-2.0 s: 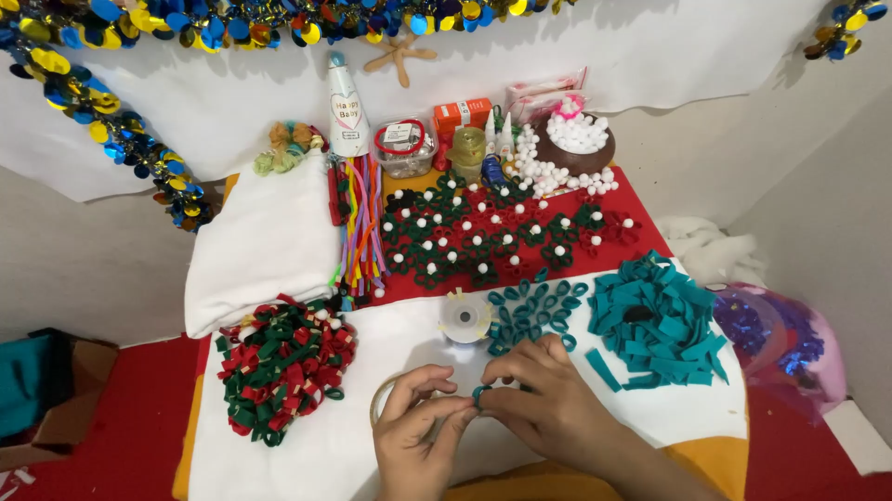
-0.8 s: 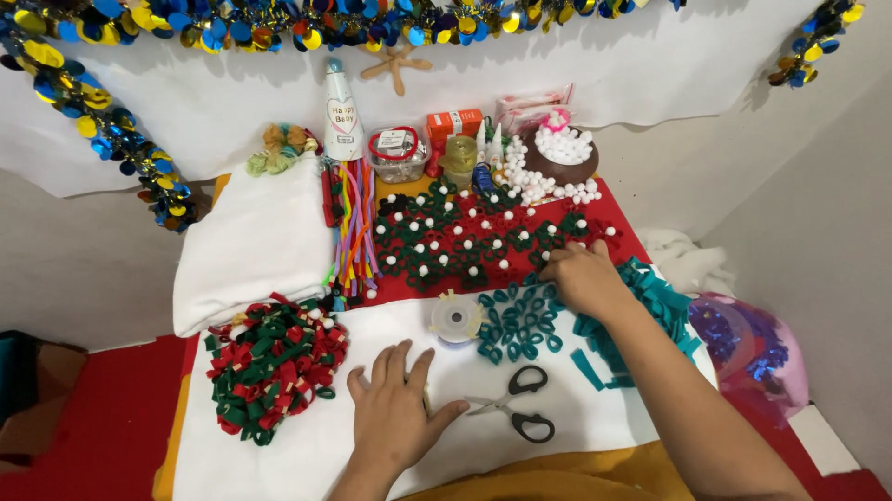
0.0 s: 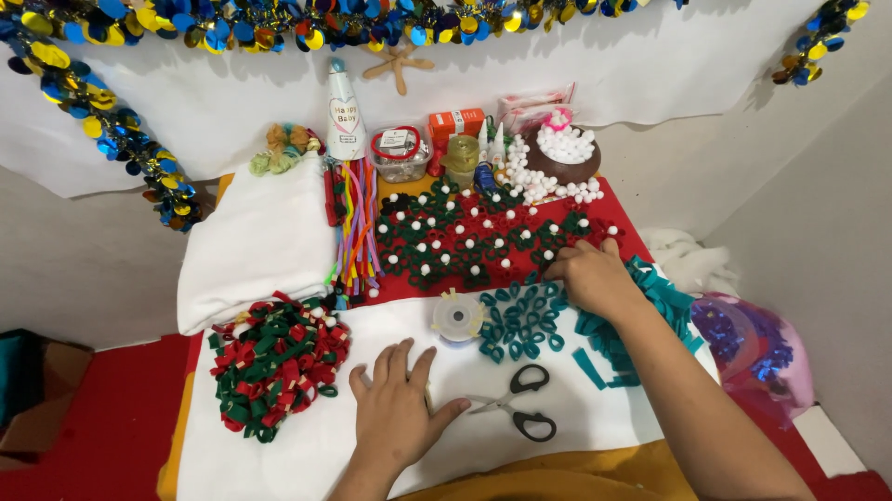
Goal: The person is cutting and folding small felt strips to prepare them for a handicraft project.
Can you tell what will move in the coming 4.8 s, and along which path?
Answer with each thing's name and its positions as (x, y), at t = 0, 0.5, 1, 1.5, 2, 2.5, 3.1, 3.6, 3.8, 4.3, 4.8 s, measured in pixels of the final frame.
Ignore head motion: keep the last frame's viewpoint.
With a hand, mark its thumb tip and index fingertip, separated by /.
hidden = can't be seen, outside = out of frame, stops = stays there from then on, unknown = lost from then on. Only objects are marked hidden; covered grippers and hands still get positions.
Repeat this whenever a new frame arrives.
right hand: (580, 280)/(550, 284) (564, 276)/(548, 284) (558, 282)/(548, 284) (562, 277)/(548, 283) (568, 275)/(563, 295) (592, 271)/(579, 270) (737, 342)/(724, 346) (711, 350)/(691, 358) stops

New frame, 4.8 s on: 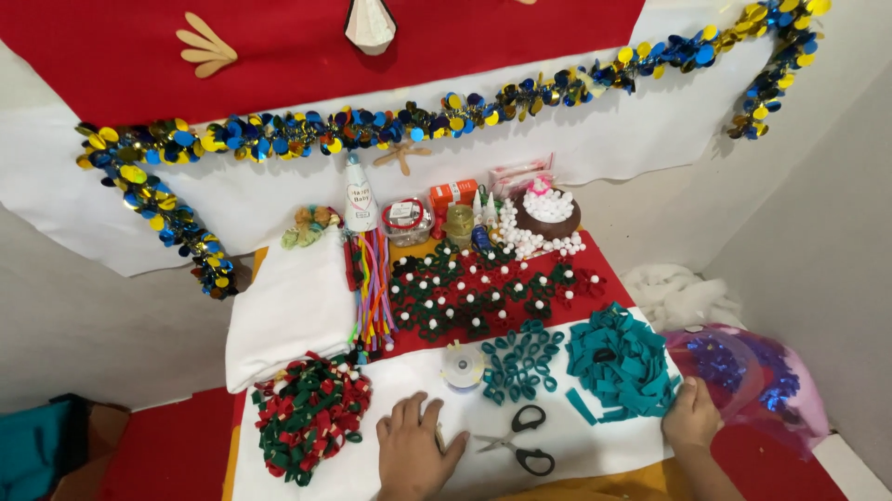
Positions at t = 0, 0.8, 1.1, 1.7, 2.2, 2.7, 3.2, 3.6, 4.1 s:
teal felt strip: hidden hidden hidden hidden hidden (626, 321) (540, 299) (589, 319) (508, 332)
left hand: (465, 433)/(441, 403) (462, 433)/(440, 403) (462, 434)/(440, 404) (458, 433)/(439, 401) (457, 434)/(438, 405) (449, 428)/(437, 404) (439, 415)/(433, 398) (435, 404)/(429, 387) (433, 402)/(429, 387)
right hand: (693, 381)/(679, 386) (692, 378)/(681, 381) (693, 379)/(678, 385) (695, 331)/(697, 331) (638, 340)/(637, 335) (631, 318)/(631, 317) (555, 288)/(554, 288) (599, 302)/(597, 300) (503, 335)/(504, 323)

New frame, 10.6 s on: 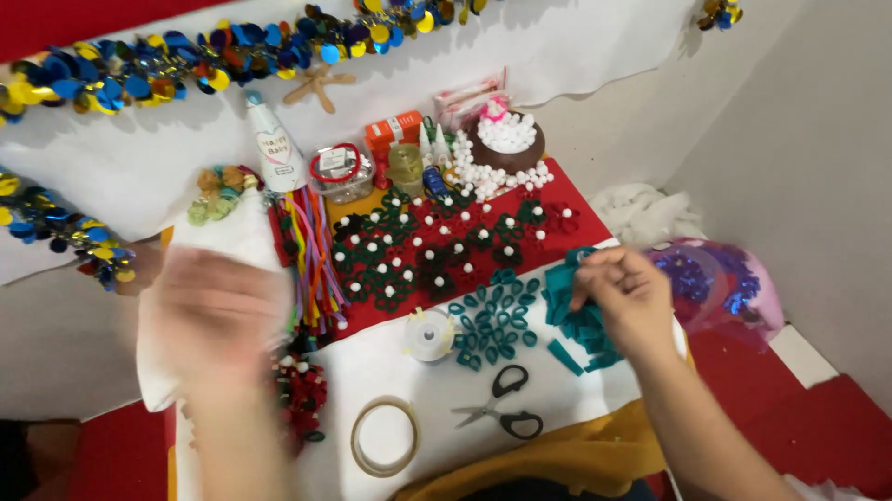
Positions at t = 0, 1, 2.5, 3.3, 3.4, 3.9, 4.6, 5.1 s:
teal felt strip: (580, 295) (477, 397) (491, 403) (487, 401) (487, 403) (479, 400) (454, 391) (396, 371)
left hand: (160, 273)/(176, 258) (463, 397)/(479, 382) (483, 410)/(484, 406) (489, 415)/(486, 410) (484, 409)/(480, 405) (477, 403)/(474, 403) (449, 389)/(444, 388) (385, 373)/(389, 371)
right hand: (581, 274)/(585, 268) (493, 382)/(495, 369) (497, 392)/(496, 382) (496, 400)/(494, 390) (496, 400)/(492, 391) (489, 410)/(486, 396) (484, 358)/(479, 350) (454, 343)/(448, 335)

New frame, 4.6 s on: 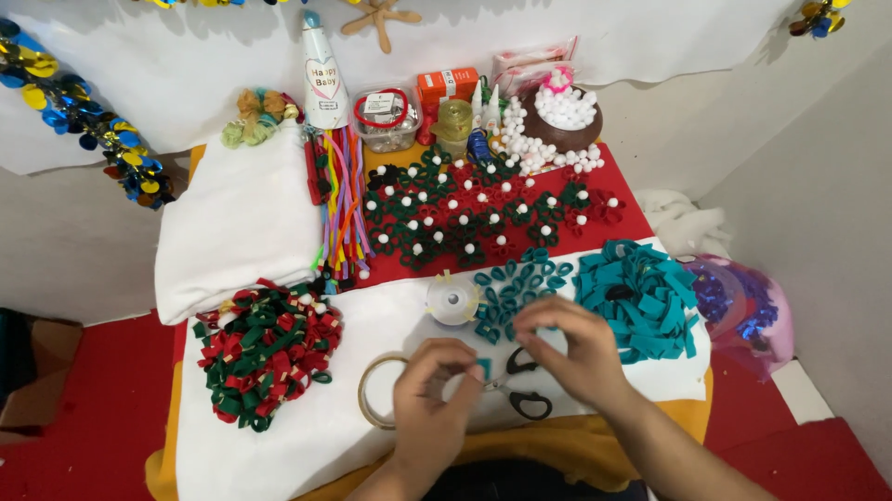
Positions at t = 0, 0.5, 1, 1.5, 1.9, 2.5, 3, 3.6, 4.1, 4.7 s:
teal felt strip: (482, 369) (418, 337) (409, 337) (412, 335) (415, 334) (468, 367) (482, 383) (481, 385) (477, 376) (481, 371)
left hand: (477, 366)/(473, 365) (407, 337)/(411, 336) (401, 339)/(404, 343) (399, 339)/(408, 337) (403, 337)/(411, 336) (462, 370)/(456, 369) (476, 383)/(472, 380) (476, 385)/(474, 383) (472, 375)/(468, 377) (474, 371)/(471, 373)
right hand: (517, 341)/(514, 332) (480, 320)/(476, 311) (415, 311)/(440, 314) (418, 312)/(438, 310) (436, 297)/(437, 314) (467, 347)/(463, 349) (479, 365)/(477, 369) (482, 378)/(479, 379) (486, 374)/(469, 372) (487, 368)/(474, 367)

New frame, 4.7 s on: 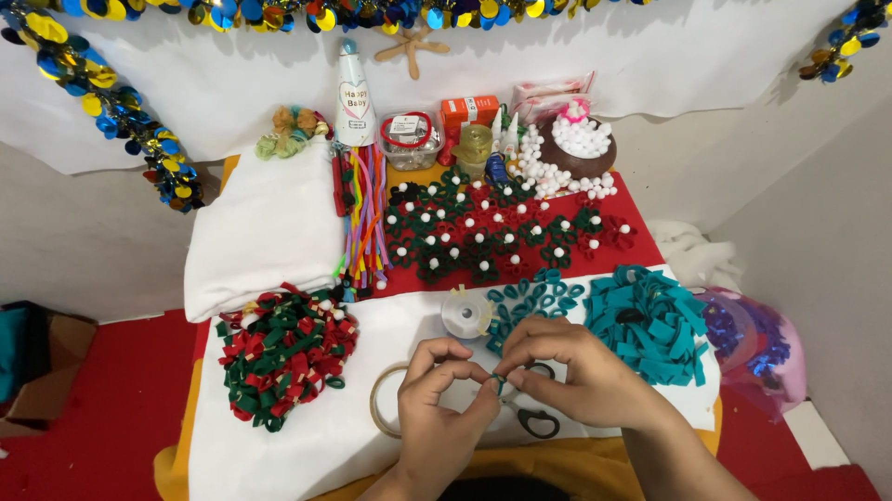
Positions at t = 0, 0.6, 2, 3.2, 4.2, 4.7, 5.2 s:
left hand: (492, 380)/(489, 382) (495, 375)/(494, 372) (500, 377)/(504, 367) (502, 375)/(502, 368) (482, 360)/(505, 367) stops
right hand: (505, 376)/(494, 374) (504, 371)/(500, 368) (519, 376)/(518, 373) (521, 389)/(519, 370) (575, 352)/(582, 353) (587, 331)/(591, 337) (587, 332)/(585, 333)

